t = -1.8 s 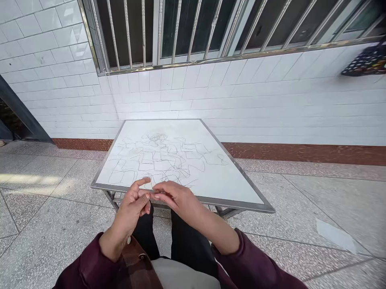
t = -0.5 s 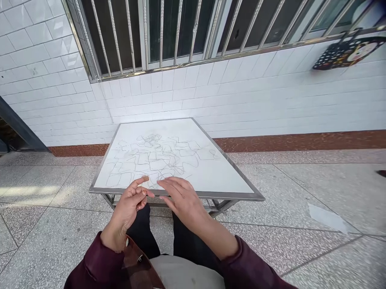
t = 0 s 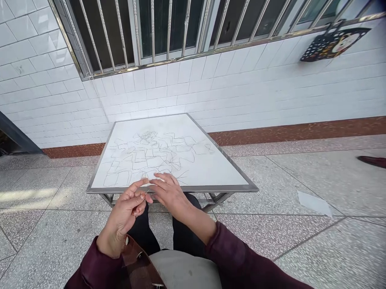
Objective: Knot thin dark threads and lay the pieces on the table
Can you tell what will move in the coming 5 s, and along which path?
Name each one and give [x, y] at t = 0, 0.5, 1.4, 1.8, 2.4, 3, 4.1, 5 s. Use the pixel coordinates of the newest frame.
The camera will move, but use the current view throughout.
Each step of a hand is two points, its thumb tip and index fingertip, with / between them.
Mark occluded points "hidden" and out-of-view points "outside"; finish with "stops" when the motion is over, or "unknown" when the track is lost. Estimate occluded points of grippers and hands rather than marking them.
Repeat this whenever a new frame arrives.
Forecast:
thin dark thread: [150, 191] [149, 196] [157, 201] [156, 198] [154, 199] [148, 200] stops
left hand: [147, 192]/[148, 180] [142, 191]/[141, 182] [157, 206]/[153, 185] [153, 196]/[141, 178] [149, 198]/[130, 180] [145, 198]/[126, 181] [143, 198]/[126, 181] [144, 196]/[129, 180]
right hand: [155, 191]/[148, 188] [156, 200]/[153, 199] [163, 194]/[155, 193] [160, 194]/[155, 195] [154, 195]/[154, 202] [150, 207]/[150, 208] [152, 209]/[148, 209] [148, 208]/[145, 201]

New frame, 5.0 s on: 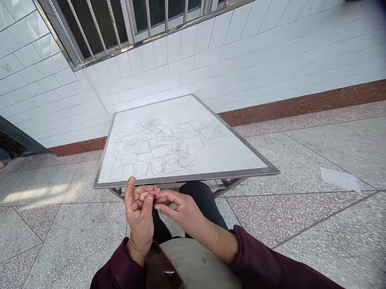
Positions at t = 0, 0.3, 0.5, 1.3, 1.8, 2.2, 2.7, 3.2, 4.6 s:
thin dark thread: [154, 198] [155, 198] [156, 196] [158, 194] [160, 193] [161, 194] [159, 194] [159, 194] [152, 192]
left hand: [148, 193]/[131, 178] [149, 194]/[135, 179] [151, 194]/[138, 179] [155, 192]/[151, 183] [155, 193]/[154, 188] [158, 194]/[156, 187] [157, 195]/[156, 187] [157, 195]/[160, 191] [151, 190]/[151, 186]
right hand: [154, 204]/[151, 197] [156, 202]/[153, 198] [158, 198]/[156, 202] [163, 196]/[160, 199] [163, 193]/[159, 184] [164, 191]/[159, 188] [160, 190]/[160, 188] [160, 190]/[161, 189] [158, 195]/[155, 195]

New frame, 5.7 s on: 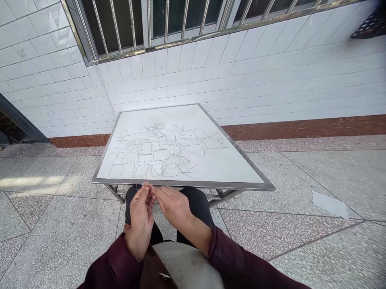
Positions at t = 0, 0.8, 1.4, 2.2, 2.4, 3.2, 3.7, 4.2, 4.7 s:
thin dark thread: [151, 189] [148, 185] [153, 190] [158, 193] [159, 194] [157, 196] [158, 196] stops
left hand: [148, 187]/[147, 185] [146, 182]/[143, 182] [147, 186]/[145, 187] [157, 193]/[157, 192] [158, 194]/[158, 192] [154, 194]/[147, 179] [154, 194]/[146, 180] [156, 193]/[148, 181] [157, 194]/[150, 183]
right hand: [157, 193]/[152, 192] [156, 192]/[150, 186] [163, 194]/[155, 191] [167, 195]/[156, 194] [167, 195]/[155, 195] [166, 197]/[156, 196] [162, 193]/[161, 199] [163, 192]/[163, 195] [164, 189]/[164, 191]

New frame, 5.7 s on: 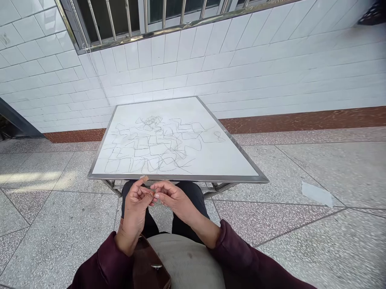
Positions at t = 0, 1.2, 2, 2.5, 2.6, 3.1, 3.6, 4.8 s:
thin dark thread: [153, 195] [157, 197] [159, 199] [158, 199] [158, 199] [160, 200] [155, 206] [148, 209]
left hand: [154, 191]/[147, 178] [157, 195]/[153, 183] [160, 198]/[157, 182] [159, 199]/[153, 179] [159, 201]/[151, 179] [161, 204]/[149, 181] [154, 202]/[146, 187] [148, 209]/[143, 195]
right hand: [154, 194]/[151, 189] [157, 195]/[156, 194] [159, 194]/[160, 196] [158, 193]/[159, 195] [157, 194]/[159, 196] [158, 192]/[160, 194] [153, 203]/[155, 204] [148, 208]/[148, 200]

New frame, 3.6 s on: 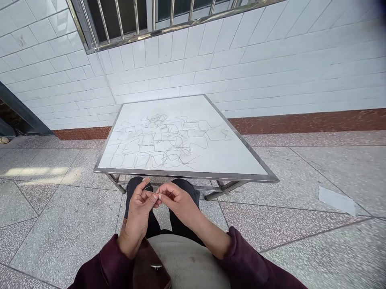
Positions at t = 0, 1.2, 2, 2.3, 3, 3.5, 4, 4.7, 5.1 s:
thin dark thread: [158, 197] [151, 199] [150, 198] [151, 198] [151, 197] [151, 198] [151, 199] [161, 215] [165, 216]
left hand: [157, 193]/[150, 179] [151, 199]/[147, 187] [150, 194]/[147, 185] [149, 193]/[146, 184] [147, 192]/[141, 181] [147, 193]/[142, 182] [147, 193]/[139, 180] [161, 208]/[152, 186] [165, 209]/[158, 188]
right hand: [156, 193]/[158, 196] [151, 198]/[151, 192] [152, 200]/[151, 196] [152, 200]/[153, 196] [153, 194]/[151, 194] [153, 197]/[151, 197] [153, 200]/[152, 196] [157, 195]/[147, 194] [160, 196]/[154, 203]

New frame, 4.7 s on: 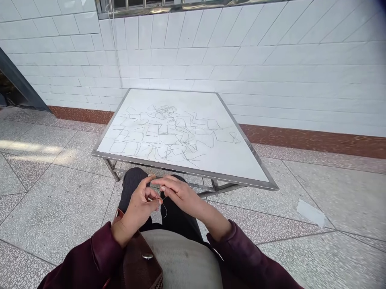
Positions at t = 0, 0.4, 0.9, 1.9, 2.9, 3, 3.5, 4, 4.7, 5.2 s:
thin dark thread: [163, 206] [168, 209] [169, 209] [162, 186] [188, 178] [196, 179] [191, 179] [188, 178] [191, 181] [186, 182]
left hand: [164, 200]/[155, 177] [168, 201]/[161, 179] [170, 201]/[163, 181] [162, 189]/[150, 170] [195, 174]/[181, 160] [197, 175]/[184, 160] [190, 175]/[181, 162] [187, 172]/[176, 160] [191, 178]/[180, 162] [187, 180]/[177, 165]
right hand: [162, 187]/[151, 184] [165, 187]/[157, 194] [165, 192]/[160, 197] [167, 187]/[165, 185] [190, 176]/[187, 177] [198, 176]/[194, 176] [187, 180]/[186, 183] [194, 178]/[188, 177] [191, 179]/[187, 178] [187, 181]/[184, 181]

